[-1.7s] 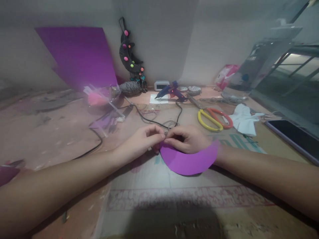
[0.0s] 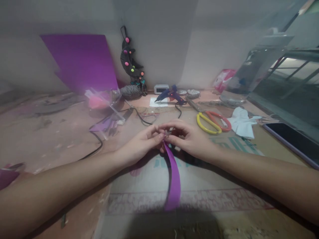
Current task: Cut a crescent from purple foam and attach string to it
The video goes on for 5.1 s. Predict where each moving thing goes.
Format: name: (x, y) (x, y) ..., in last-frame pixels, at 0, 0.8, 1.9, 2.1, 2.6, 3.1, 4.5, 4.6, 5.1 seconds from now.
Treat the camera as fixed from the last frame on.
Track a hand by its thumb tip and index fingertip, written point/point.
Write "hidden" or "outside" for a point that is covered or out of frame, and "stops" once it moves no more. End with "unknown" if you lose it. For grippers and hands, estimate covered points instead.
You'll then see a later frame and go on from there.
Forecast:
purple foam crescent: (174, 176) (153, 162) (155, 158) (161, 141) (164, 144) (164, 146) (161, 147) stops
blue hot glue gun: (170, 94) (170, 94) (170, 94) (170, 94) (170, 94) (170, 94) (197, 103) (203, 108) (195, 123)
short gray string: (166, 134) (167, 126) (167, 125) (171, 118) (167, 123) (167, 134) (167, 139) (166, 138) (164, 136)
left hand: (166, 134)/(165, 135) (168, 137)/(159, 139) (163, 129)/(160, 131) (140, 105)/(144, 112) (163, 139)/(163, 143) (162, 139)/(158, 146) (161, 135)/(158, 143) (160, 134)/(158, 142) (160, 131)/(157, 140)
right hand: (165, 136)/(159, 130) (167, 133)/(169, 140) (168, 131)/(171, 138) (173, 124)/(176, 132) (169, 130)/(173, 139) (187, 107)/(186, 103) (184, 109)/(182, 109) (188, 114)/(186, 118) (184, 128)/(186, 132)

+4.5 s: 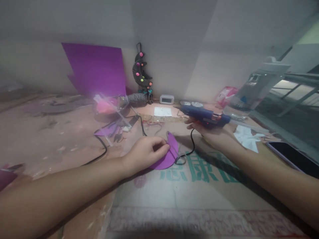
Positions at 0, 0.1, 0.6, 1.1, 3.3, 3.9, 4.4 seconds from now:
blue hot glue gun: (205, 118) (211, 124) (202, 137) stops
right hand: (192, 122)/(189, 122) (196, 128)/(193, 131) (191, 141)/(192, 145) (189, 141)/(196, 145) (191, 139)/(192, 142) (189, 140)/(196, 146) (189, 139)/(194, 144)

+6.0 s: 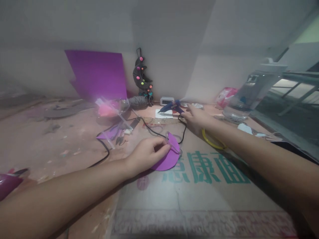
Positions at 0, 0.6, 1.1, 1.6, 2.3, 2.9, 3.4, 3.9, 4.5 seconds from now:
short gray string: (174, 149) (175, 151) (174, 151) (175, 152) (171, 135) (171, 135) (175, 136) (173, 137) (177, 138)
left hand: (169, 146)/(165, 154) (169, 147)/(165, 155) (169, 147)/(165, 154) (169, 148)/(166, 155) (169, 144)/(174, 146) (167, 143)/(167, 128) (167, 145)/(173, 132) (167, 144)/(173, 135) (168, 146)/(174, 136)
right hand: (180, 114)/(182, 109) (207, 181)/(203, 190) unknown

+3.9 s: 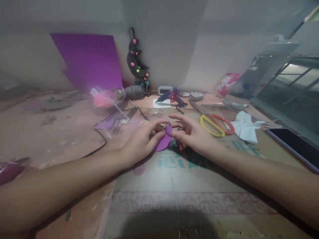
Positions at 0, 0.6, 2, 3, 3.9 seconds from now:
left hand: (163, 133)/(169, 123) (164, 134)/(170, 124) (164, 136)/(174, 127) (167, 136)/(165, 139) (166, 135)/(166, 133)
right hand: (168, 133)/(167, 117) (172, 128)/(170, 125) (175, 126)/(174, 127) (174, 128)/(173, 130) (168, 138)/(175, 143)

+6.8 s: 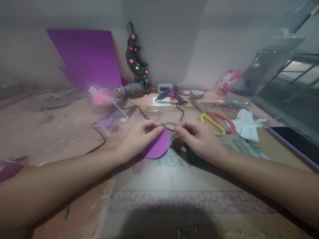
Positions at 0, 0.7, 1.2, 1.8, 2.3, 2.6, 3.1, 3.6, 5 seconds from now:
left hand: (164, 127)/(163, 132) (166, 133)/(167, 135) (167, 135)/(166, 127) (166, 134)/(165, 129) (166, 132)/(169, 128) (166, 132)/(169, 129) (166, 133)/(170, 130) (168, 134)/(169, 132) (168, 134)/(168, 136)
right hand: (174, 128)/(177, 135) (173, 131)/(176, 125) (169, 133)/(171, 136) (169, 134)/(170, 136) (171, 131)/(172, 135) (171, 131)/(171, 134) (170, 130)/(171, 135) (169, 132)/(169, 136) (170, 134)/(169, 139)

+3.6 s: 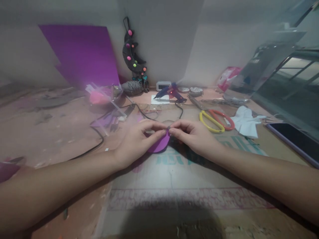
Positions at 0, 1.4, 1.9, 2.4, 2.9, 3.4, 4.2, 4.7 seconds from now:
right hand: (168, 130)/(168, 134) (169, 132)/(168, 137) (169, 131)/(168, 134) (170, 126)/(177, 127) (172, 126)/(171, 130) (167, 130)/(169, 131) (170, 127)/(172, 131) (174, 121)/(180, 126)

